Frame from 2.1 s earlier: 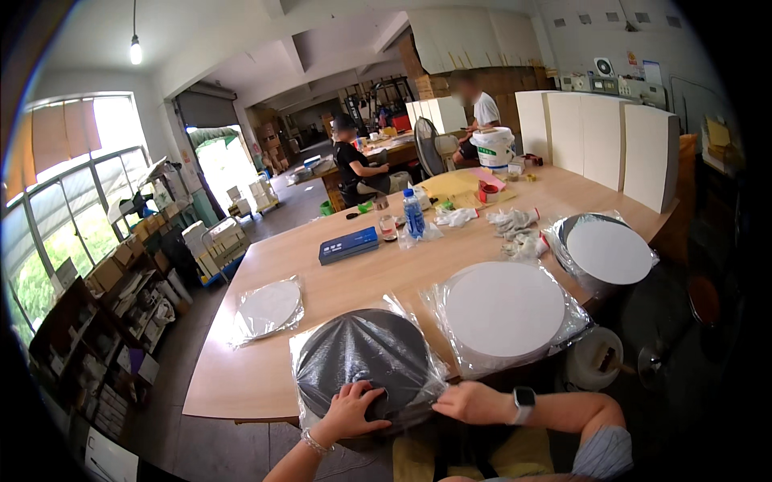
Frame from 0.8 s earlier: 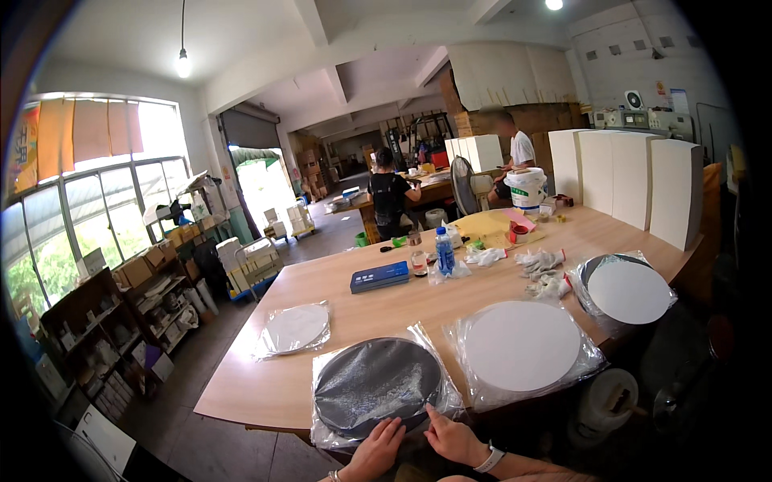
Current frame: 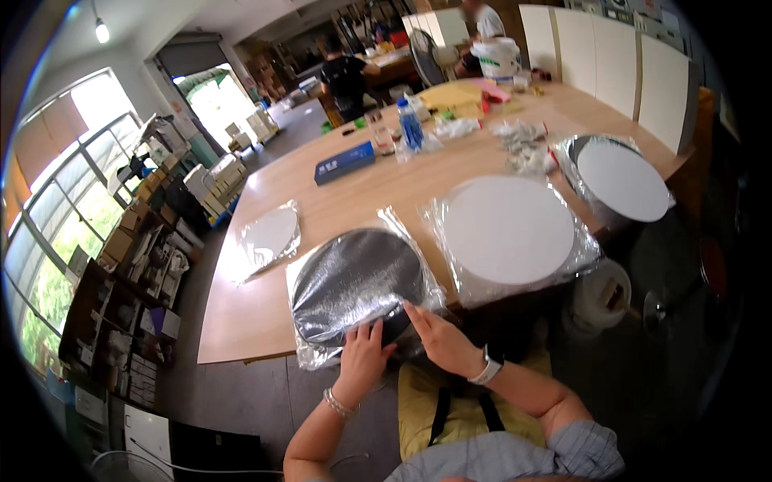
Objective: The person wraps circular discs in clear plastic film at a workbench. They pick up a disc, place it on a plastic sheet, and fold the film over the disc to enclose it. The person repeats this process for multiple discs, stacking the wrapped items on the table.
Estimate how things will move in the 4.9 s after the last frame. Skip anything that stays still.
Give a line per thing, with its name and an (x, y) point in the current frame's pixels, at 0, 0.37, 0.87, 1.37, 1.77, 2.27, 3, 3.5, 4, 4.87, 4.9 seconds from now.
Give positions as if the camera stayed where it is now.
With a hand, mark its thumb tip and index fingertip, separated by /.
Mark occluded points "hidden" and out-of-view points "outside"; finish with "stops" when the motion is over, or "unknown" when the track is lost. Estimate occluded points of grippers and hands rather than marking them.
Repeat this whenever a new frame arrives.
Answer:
clear plastic bag of black discs: (361, 290) (364, 291) (367, 289) (366, 291) (364, 292) (361, 289) (360, 290) (364, 290) (369, 286) (372, 280) (373, 279)
left hand: (390, 345)/(379, 321) (384, 336)/(374, 303) (396, 333)/(386, 313) (385, 328)/(382, 315) (392, 344)/(386, 321) (386, 327)/(386, 318) (388, 336)/(387, 328) (392, 337)/(382, 327) (389, 331)/(383, 318) (373, 319)/(374, 305) (374, 319)/(374, 305)
right hand: (425, 334)/(410, 301) (418, 357)/(402, 342) (422, 335)/(419, 313) (414, 326)/(408, 310) (417, 328)/(413, 319) (410, 327)/(400, 315) (413, 331)/(401, 317) (429, 325)/(423, 313) (435, 304)/(427, 298) (436, 296)/(427, 292) (436, 296)/(426, 291)

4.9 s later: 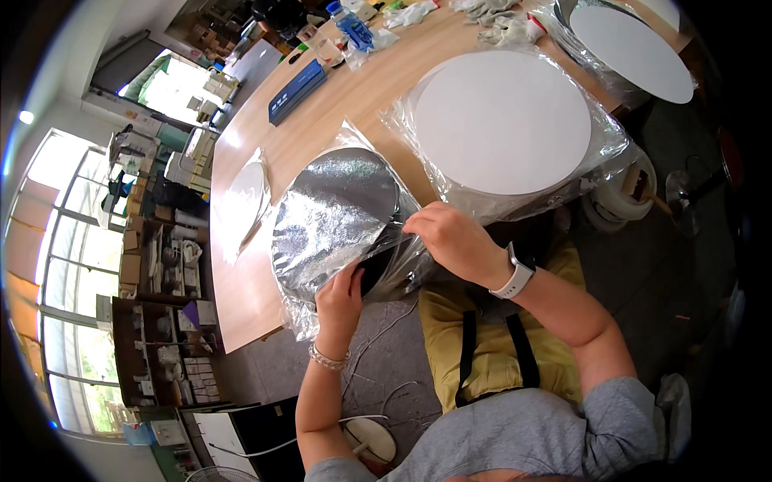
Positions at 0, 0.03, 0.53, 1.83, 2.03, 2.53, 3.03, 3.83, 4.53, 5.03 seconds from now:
left hand: (360, 272)/(355, 256) (360, 273)/(355, 257) (372, 282)/(373, 268) (372, 286)/(369, 266) (378, 288)/(372, 269) (373, 289)/(369, 282) (379, 291)/(374, 282) (377, 290)/(376, 279) (361, 287)/(365, 273) (371, 291)/(366, 287)
right hand: (423, 232)/(410, 229) (423, 233)/(410, 229) (425, 232)/(412, 228) (390, 252)/(395, 249) (382, 254)/(397, 251) (398, 242)/(400, 254) (399, 248)/(392, 253) (404, 256)/(389, 250) (385, 259)/(390, 244) (393, 249)/(393, 246)

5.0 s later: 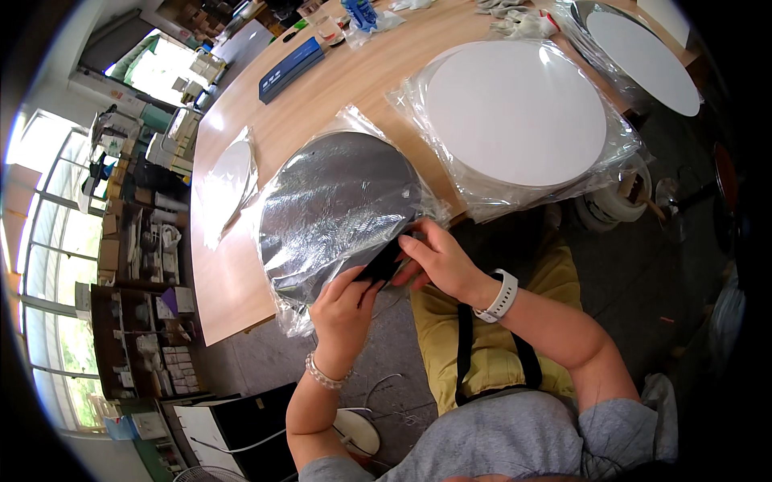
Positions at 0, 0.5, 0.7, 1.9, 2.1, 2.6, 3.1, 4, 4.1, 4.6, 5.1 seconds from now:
left hand: (374, 284)/(368, 279) (364, 284)/(372, 269) (376, 286)/(376, 274) (371, 280)/(368, 277) (368, 283)/(362, 279) (376, 289)/(378, 278) (369, 282)/(361, 278) (370, 282)/(366, 278) (366, 280)/(361, 277) (356, 281)/(360, 267) (366, 281)/(358, 278)

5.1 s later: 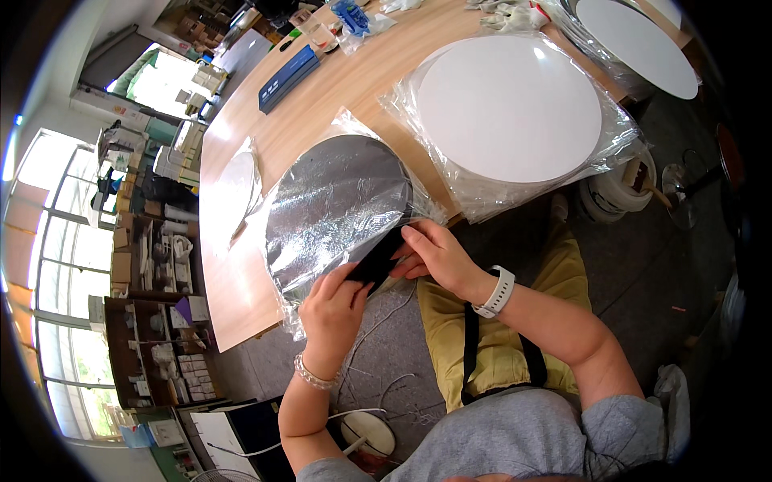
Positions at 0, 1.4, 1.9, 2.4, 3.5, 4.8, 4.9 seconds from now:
black disc: (339, 221) (341, 281) (534, 104) (501, 25) (624, 273) (605, 222) (597, 215)
clear plastic bag of black discs: (343, 224) (308, 227) (326, 220) stops
left hand: (365, 285)/(358, 282) (387, 267)/(375, 254) (433, 324)/(432, 305) (434, 61)/(413, 36) (505, 186)/(507, 160) (494, 218)/(504, 223) (512, 214)/(512, 202)
right hand: (404, 228)/(395, 234) (409, 279)/(396, 252) (694, 146)/(657, 68) (608, 52)/(600, 13) (693, 287)/(684, 270) (662, 278)/(664, 274) (658, 275)/(661, 281)

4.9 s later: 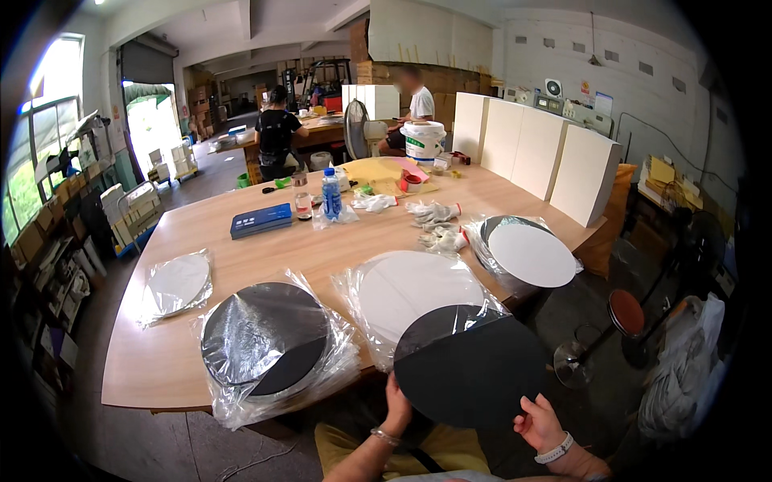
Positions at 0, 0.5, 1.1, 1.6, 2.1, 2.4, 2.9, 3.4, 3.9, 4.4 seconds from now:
black disc: (470, 366) (425, 303) (422, 301) stops
white disc: (532, 254) (532, 254) (532, 254) (532, 254) (532, 254) (532, 254) (532, 254) (532, 254) (529, 255) (504, 286)
left hand: (408, 373)/(408, 366) (425, 370)/(430, 376) (422, 376)/(426, 383) (416, 379)/(420, 384) (393, 387)/(395, 368) (378, 387)/(384, 377) (365, 362)/(363, 364) (363, 366)/(358, 359) (410, 388)/(402, 363) (266, 396)/(258, 376)
right hand: (525, 397)/(529, 401) (458, 341)/(460, 345) (455, 343)/(448, 353) (444, 352)/(452, 347) (519, 327)/(508, 306) (508, 327)/(507, 322) (500, 311)/(499, 316) (487, 323)/(493, 324) (554, 279)/(543, 285) (571, 308)/(564, 296)

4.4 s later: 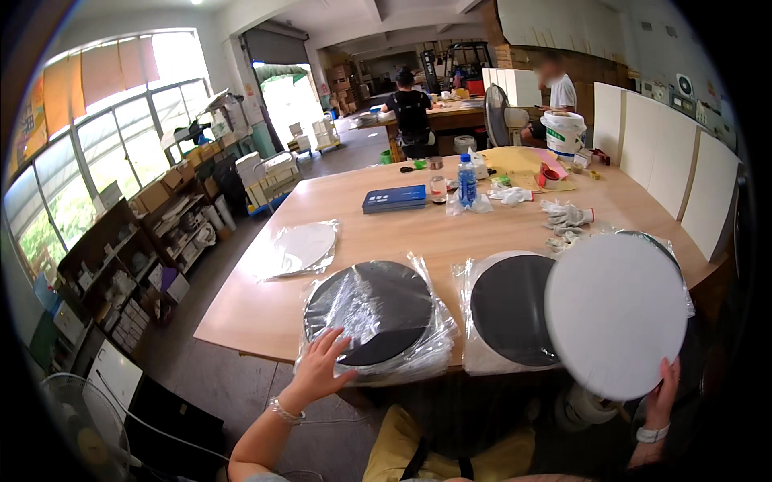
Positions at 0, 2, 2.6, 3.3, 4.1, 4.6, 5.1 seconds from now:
white disc: (615, 316) (402, 393) (395, 393) hidden hidden hidden hidden
left hand: (350, 365)/(349, 345) (329, 387)/(340, 391) (408, 392)/(413, 387) (393, 398)/(405, 401) (328, 406)/(322, 405) (324, 388)/(320, 393) (317, 370)/(306, 358)
right hand: (668, 362)/(667, 345) (481, 418)/(479, 411) (475, 422)/(473, 418) (398, 374)/(391, 372) (461, 332)/(461, 331) (451, 331)/(457, 326) (437, 315)/(441, 318)

